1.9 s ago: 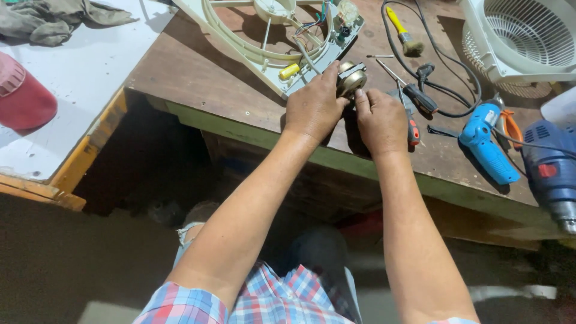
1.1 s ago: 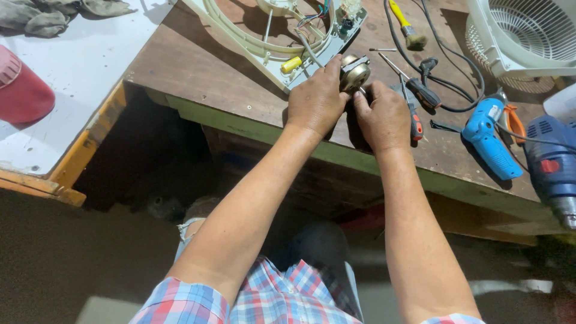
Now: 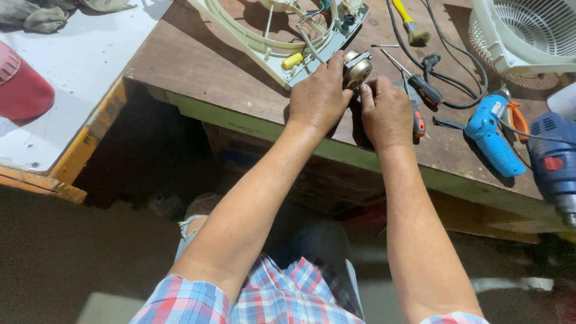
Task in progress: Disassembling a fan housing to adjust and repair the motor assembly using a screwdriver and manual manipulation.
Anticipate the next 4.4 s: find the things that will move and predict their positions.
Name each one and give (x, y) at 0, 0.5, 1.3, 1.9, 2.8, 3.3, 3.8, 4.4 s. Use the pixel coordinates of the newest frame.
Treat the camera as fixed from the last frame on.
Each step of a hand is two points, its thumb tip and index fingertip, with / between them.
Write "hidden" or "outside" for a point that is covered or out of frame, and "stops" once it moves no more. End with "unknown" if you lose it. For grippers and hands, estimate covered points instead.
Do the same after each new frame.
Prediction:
left hand: (351, 92)/(340, 52) (348, 90)/(340, 53) (347, 91)/(340, 54) (349, 91)/(340, 56) (359, 84)/(337, 68) (358, 85)/(337, 69) (358, 84)/(336, 67) (360, 81)/(337, 65)
right hand: (364, 85)/(368, 91) (364, 83)/(371, 97) (363, 83)/(369, 97) (365, 84)/(368, 91) (387, 75)/(381, 81) stops

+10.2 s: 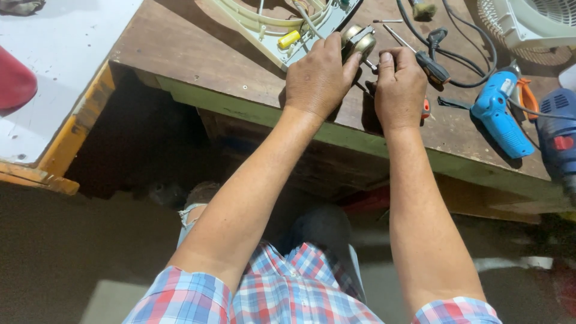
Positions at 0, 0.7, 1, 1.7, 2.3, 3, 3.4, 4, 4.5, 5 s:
right hand: (387, 53)/(381, 59) (387, 53)/(381, 60) (386, 54)/(381, 59) (372, 60)/(372, 65) (365, 64)/(369, 67) (376, 66)/(377, 69) (374, 65)/(373, 67) (371, 62)/(369, 67) (377, 59)/(375, 70) (376, 61)/(375, 69)

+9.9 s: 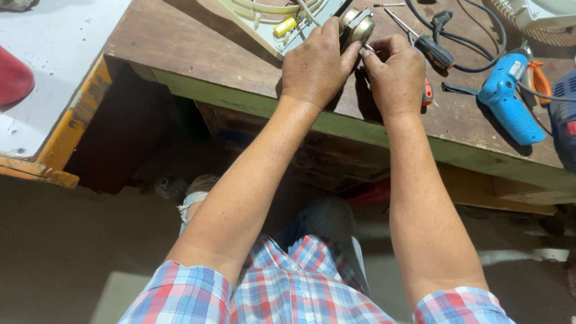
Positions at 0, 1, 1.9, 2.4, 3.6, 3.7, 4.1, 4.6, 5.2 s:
left hand: (359, 45)/(337, 26) (359, 55)/(332, 33) (358, 54)/(332, 32) (357, 54)/(332, 33) (358, 53)/(332, 30) (358, 53)/(332, 30) (357, 56)/(359, 15) stops

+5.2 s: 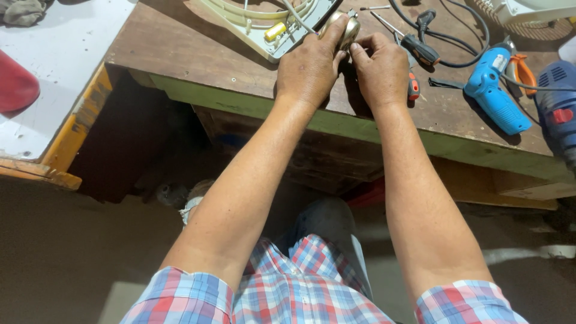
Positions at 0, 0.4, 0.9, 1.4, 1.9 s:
left hand: (343, 51)/(343, 14) (344, 51)/(344, 14) (343, 52)/(345, 13) (343, 51)/(344, 14) (332, 59)/(324, 17)

